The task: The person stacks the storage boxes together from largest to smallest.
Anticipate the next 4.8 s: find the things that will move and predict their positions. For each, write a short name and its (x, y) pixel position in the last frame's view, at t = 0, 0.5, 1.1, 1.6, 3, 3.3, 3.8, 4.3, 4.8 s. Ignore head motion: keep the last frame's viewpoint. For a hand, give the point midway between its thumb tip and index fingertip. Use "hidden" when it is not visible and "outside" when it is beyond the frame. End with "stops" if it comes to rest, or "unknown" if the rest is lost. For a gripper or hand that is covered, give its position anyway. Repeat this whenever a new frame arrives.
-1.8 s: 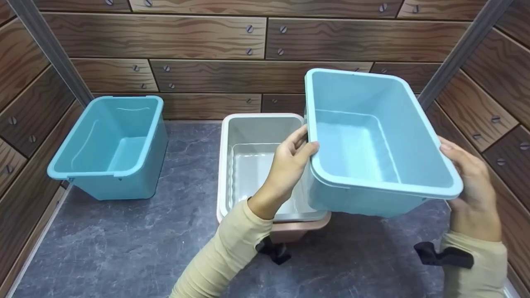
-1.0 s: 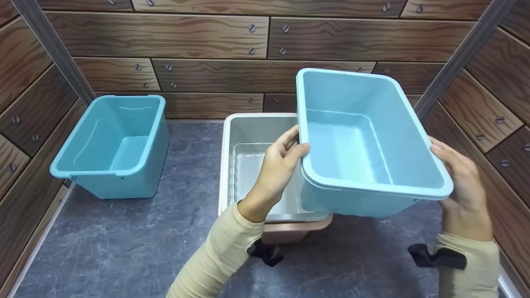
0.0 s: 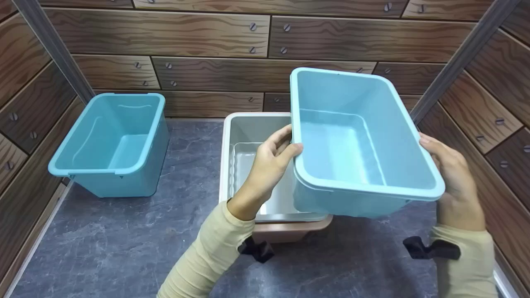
light blue shallow storage box: (359, 142) (359, 141) (354, 141) (348, 141) (337, 140) (331, 139) (323, 140) (316, 140) (312, 140)
left hand: (304, 139) (302, 132) (297, 131) (290, 131) (279, 127) (273, 127) (265, 130) (258, 131) (253, 132)
right hand: (420, 141) (417, 139) (412, 137) (406, 137) (395, 131) (391, 130) (385, 129) (379, 129) (374, 128)

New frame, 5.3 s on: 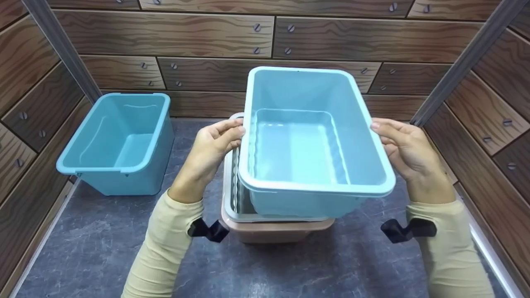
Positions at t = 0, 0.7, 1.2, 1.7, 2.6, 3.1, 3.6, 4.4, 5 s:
light blue shallow storage box: (311, 140) (301, 137) (291, 135) (287, 139) (283, 140) (283, 141) (282, 143) stops
left hand: (252, 131) (245, 128) (239, 128) (236, 130) (234, 133) (234, 135) (234, 137) (235, 140) (235, 142)
right hand: (374, 128) (362, 125) (351, 125) (344, 127) (340, 129) (340, 131) (338, 133) (337, 137) (333, 139)

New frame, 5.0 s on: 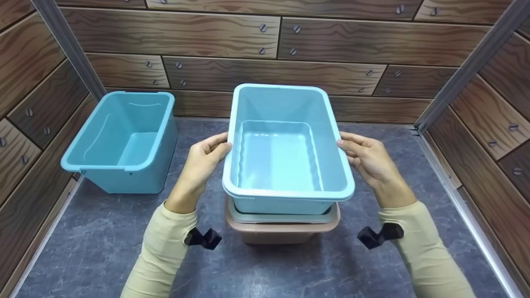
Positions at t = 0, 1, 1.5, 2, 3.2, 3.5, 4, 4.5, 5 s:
light blue shallow storage box: (285, 148) (283, 152) (282, 153) (282, 154) (281, 157) stops
left hand: (240, 143) (239, 147) (239, 150) (240, 151) (239, 155) (240, 156) stops
right hand: (338, 142) (338, 145) (337, 146) (336, 148) (334, 152) (335, 152) stops

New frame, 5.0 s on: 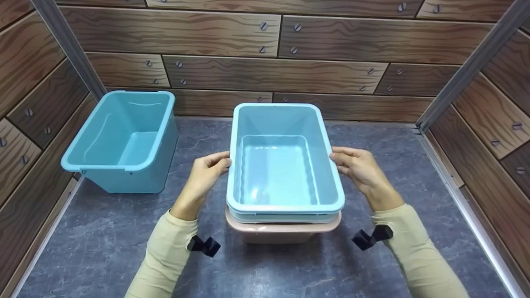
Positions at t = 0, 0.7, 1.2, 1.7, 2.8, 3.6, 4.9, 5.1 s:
left hand: (241, 160) (241, 162) (240, 163) (239, 163) (227, 168) (212, 175) (182, 179) (174, 180)
right hand: (335, 156) (333, 158) (333, 159) (334, 160) (341, 158) (318, 162) (262, 190) (255, 193)

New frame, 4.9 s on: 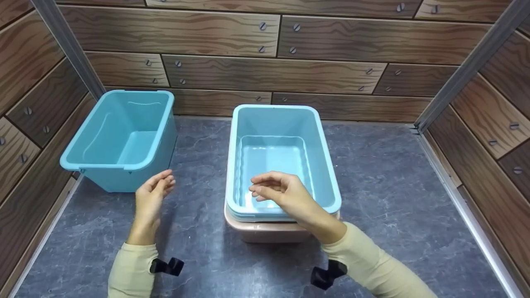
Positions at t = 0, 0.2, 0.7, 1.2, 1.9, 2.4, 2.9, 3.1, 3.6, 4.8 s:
left hand: (181, 178) (173, 179) (160, 181) (147, 184) (132, 185) (109, 181) (96, 170) (98, 168) (102, 167) (103, 173)
right hand: (261, 189) (254, 192) (233, 200) (202, 223) (193, 236) (195, 237) (195, 237) (195, 236) (199, 236) (202, 238)

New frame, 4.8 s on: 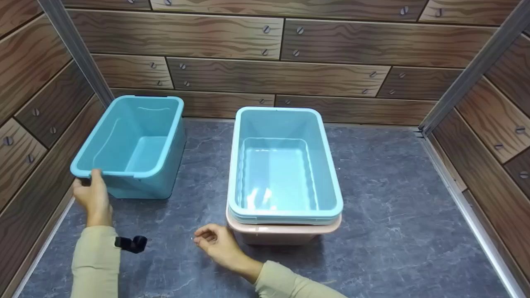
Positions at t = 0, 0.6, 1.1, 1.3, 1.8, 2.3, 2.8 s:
teal deep storage box: (132, 147) (133, 147) (141, 149) (145, 150) stops

